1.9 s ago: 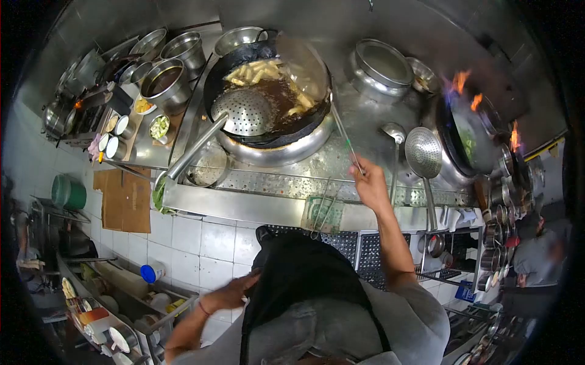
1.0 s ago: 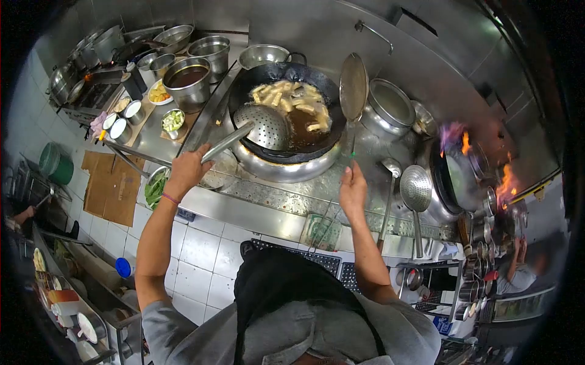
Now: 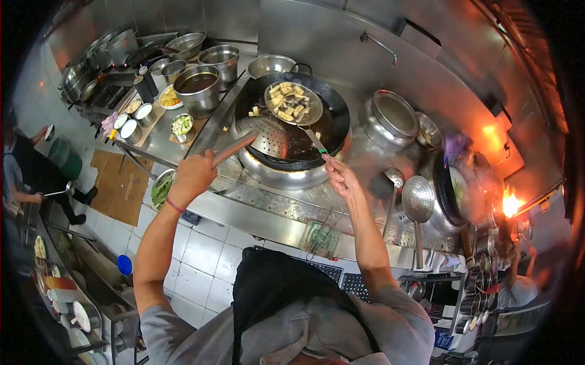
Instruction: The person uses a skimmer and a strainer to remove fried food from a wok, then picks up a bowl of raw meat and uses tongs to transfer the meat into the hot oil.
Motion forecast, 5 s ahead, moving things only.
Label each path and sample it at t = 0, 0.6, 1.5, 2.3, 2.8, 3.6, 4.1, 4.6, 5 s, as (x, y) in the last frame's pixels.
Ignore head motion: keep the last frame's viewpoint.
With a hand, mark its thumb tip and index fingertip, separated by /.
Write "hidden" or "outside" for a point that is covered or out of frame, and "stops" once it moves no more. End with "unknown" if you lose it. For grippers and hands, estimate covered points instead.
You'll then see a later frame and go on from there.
perforated steel skimmer: (262, 138) (251, 84) (264, 86) (265, 98) (203, 113) (203, 141) (204, 140) (213, 163) (214, 164)
mesh strainer with green band: (293, 103) (337, 88) (340, 105) (304, 61) (295, 84) (279, 99) (236, 98) (343, 85) (302, 121)
batch of fried eggplant strips: (289, 101) (333, 87) (264, 89) (265, 102) (206, 114) (206, 141) (206, 141) (215, 162) (217, 164)
batch of fried meat pieces: hidden (284, 134) (284, 134) (284, 134) (284, 134) (284, 134) (284, 134) (284, 134) (282, 121)
left hand: (214, 170)/(209, 157) (247, 150)/(241, 152) (252, 137)/(258, 140) (249, 145)/(251, 149) (203, 180)/(207, 180) (207, 207)/(212, 205) (210, 197)/(210, 201) (213, 218)/(218, 217) (215, 222)/(226, 222)
right hand: (332, 159)/(325, 156) (369, 166)/(365, 156) (357, 182)/(356, 168) (328, 163)/(329, 147) (307, 163)/(306, 149) (292, 164)/(293, 150) (288, 184)/(282, 169) (353, 171)/(353, 157) (326, 180)/(322, 172)

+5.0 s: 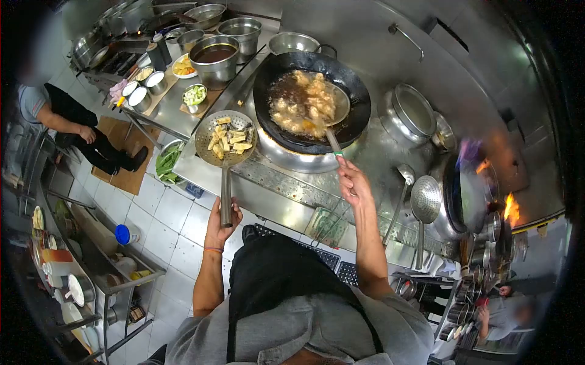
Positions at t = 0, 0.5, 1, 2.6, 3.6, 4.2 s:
perforated steel skimmer: (226, 139) (225, 139) (225, 139) hidden hidden (237, 323)
mesh strainer with green band: (325, 104) (323, 80) (300, 86) hidden hidden hidden
batch of fried eggplant strips: (229, 139) (227, 138) (227, 138) hidden outside outside
left hand: (221, 200)/(233, 200) (214, 285)/(213, 287) (196, 246)/(198, 247) unknown
right hand: (343, 168)/(339, 159) (346, 182)/(347, 167) (335, 194)/(335, 178) unknown

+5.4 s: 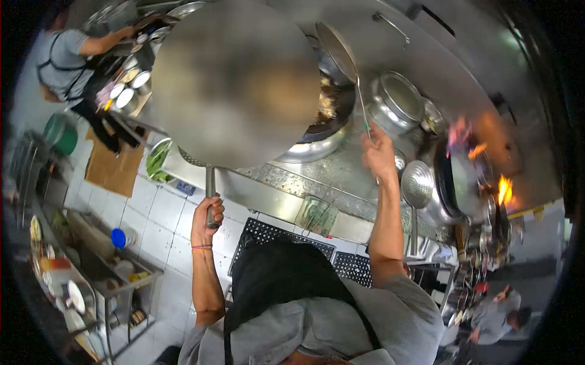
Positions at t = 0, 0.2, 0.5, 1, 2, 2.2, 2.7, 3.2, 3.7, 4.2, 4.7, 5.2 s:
perforated steel skimmer: (203, 151) (207, 137) (216, 132) (221, 133) (199, 131) (205, 124) (216, 127) (211, 133) (209, 131) (208, 128) (209, 124) (210, 131)
mesh strainer with green band: (336, 52) (344, 70) (356, 73) (378, 81) (320, 93) (317, 91) (251, 84) (280, 84) (290, 78) (276, 88) (230, 89) (299, 89)
batch of fried meat pieces: (293, 101) (293, 101) (293, 101) (293, 101) (290, 98) (297, 92) (234, 92) (213, 135) (214, 133) (217, 131) (219, 126) (217, 134)
left hand: (213, 198)/(216, 197) (211, 192)/(217, 189) (205, 195)/(215, 192) (214, 191)/(222, 190) (207, 214)/(211, 205) (212, 210)/(215, 200) (219, 199)/(221, 193) (217, 205)/(220, 200) (212, 202)/(216, 197) (206, 198)/(209, 193) (202, 191)/(206, 186) (208, 200)/(213, 195)
right hand: (363, 140)/(367, 126) (353, 161)/(359, 147) (356, 165)/(360, 153) (368, 159)/(368, 146) (344, 146)/(341, 145) (344, 152)/(340, 148) (314, 169)/(306, 154) (321, 170)/(316, 153) (318, 160)/(318, 143) (306, 167)/(304, 153) (295, 181)/(291, 164) (374, 179)/(370, 161)

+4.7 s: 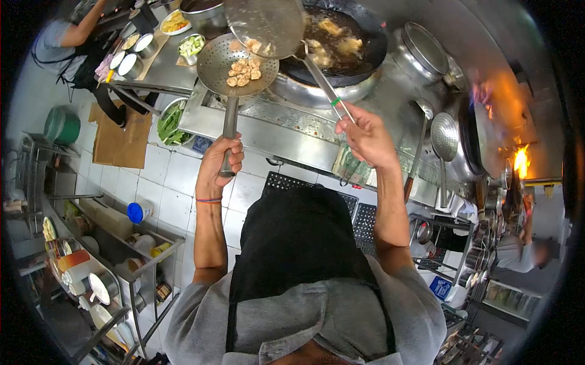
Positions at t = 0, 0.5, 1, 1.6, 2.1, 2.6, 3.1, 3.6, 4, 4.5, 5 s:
perforated steel skimmer: (238, 66) (239, 73) (254, 79) (258, 77) (250, 73) (249, 73) (246, 80) (244, 82) (248, 81) stops
mesh strainer with green band: (265, 24) (338, 28) (354, 33) (312, 25) (322, 3) (363, 39) (354, 29) (371, 13) (363, 45) (365, 38) (320, 26)
batch of fried meat pieces: (244, 71) (242, 79) (260, 85) (265, 84) (254, 79) (252, 78) (249, 87) (246, 88) (252, 87) (252, 87) (254, 83)
left hand: (235, 141)/(238, 136) (242, 150)/(246, 145) (259, 164)/(261, 156) (265, 162)/(266, 154) (254, 153)/(256, 148) (252, 153)/(255, 147) (253, 163)/(257, 155) (253, 165)/(255, 158) (255, 167)/(257, 159) (256, 165)/(258, 157) (259, 162)/(259, 155)
right hand: (345, 122)/(338, 104) (420, 124)/(416, 105) (401, 109)/(396, 98) (378, 107)/(367, 96) (372, 108)/(368, 90) (399, 109)/(393, 100) (393, 115)/(388, 104) (398, 103)/(397, 91) (393, 107)/(387, 100) (401, 114)/(396, 105) (389, 115)/(381, 103)

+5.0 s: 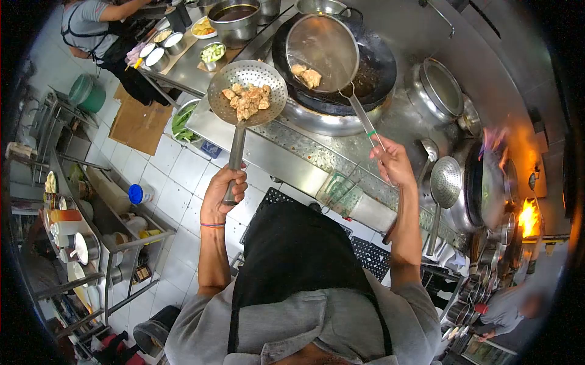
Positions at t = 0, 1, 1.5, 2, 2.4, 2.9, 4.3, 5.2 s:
perforated steel skimmer: (248, 93) (239, 97) (234, 96) (214, 88) (216, 96) (211, 85) (244, 89) (229, 93)
mesh strainer with green band: (323, 52) (314, 40) (295, 38) (334, 28) (347, 41) (359, 55) (344, 69) (344, 69)
steel ladle with wooden handle: (430, 149) (430, 149) (430, 149) (430, 149) (430, 149) (430, 149) (428, 149) (445, 77)
batch of fried meat pieces: (247, 99) (244, 103) (243, 101) (226, 92) (231, 100) (230, 92) (240, 98) (233, 101)
left hand: (239, 172)/(242, 165) (240, 175)/(244, 169) (237, 174)/(242, 168) (231, 177)/(233, 168) (232, 175)/(234, 167) (226, 173)/(232, 164) (233, 151)/(240, 148) (234, 152)/(241, 153)
right hand: (379, 149)/(374, 136) (334, 128)/(333, 114) (337, 143)/(333, 129) (355, 140)/(356, 125) (363, 148)/(366, 134) (386, 144)/(391, 127) (386, 216)/(386, 211) (386, 205)/(385, 199)

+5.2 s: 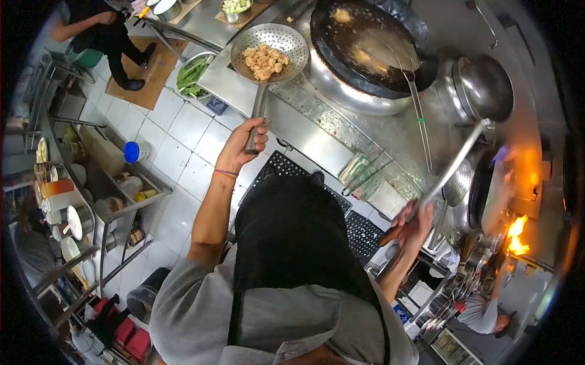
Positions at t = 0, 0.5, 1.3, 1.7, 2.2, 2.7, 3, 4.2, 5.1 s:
perforated steel skimmer: (270, 53) (252, 42) outside (246, 38) (254, 44) (265, 44) (255, 59) hidden hidden
steel ladle with wooden handle: (484, 89) (284, 16) outside (261, 43) (263, 53) (268, 46) (260, 50) outside outside
batch of fried meat pieces: (265, 61) (251, 48) (264, 2) (251, 49) (259, 55) (266, 46) (256, 51) outside outside
left hand: (259, 120)/(267, 122) (260, 138)/(257, 133) (274, 125)/(273, 117) (261, 134)/(256, 134) (255, 128)/(251, 129) (259, 113)/(263, 118) (251, 155)/(269, 158) (322, 354)/(325, 346) (344, 360)/(350, 353)
right hand: (417, 205)/(415, 197) (320, 142)/(324, 123) (318, 129)/(323, 109) (310, 144)/(305, 147) (317, 143)/(304, 140) (314, 133)/(306, 129) (331, 148)/(331, 142) (320, 342)/(307, 335) outside

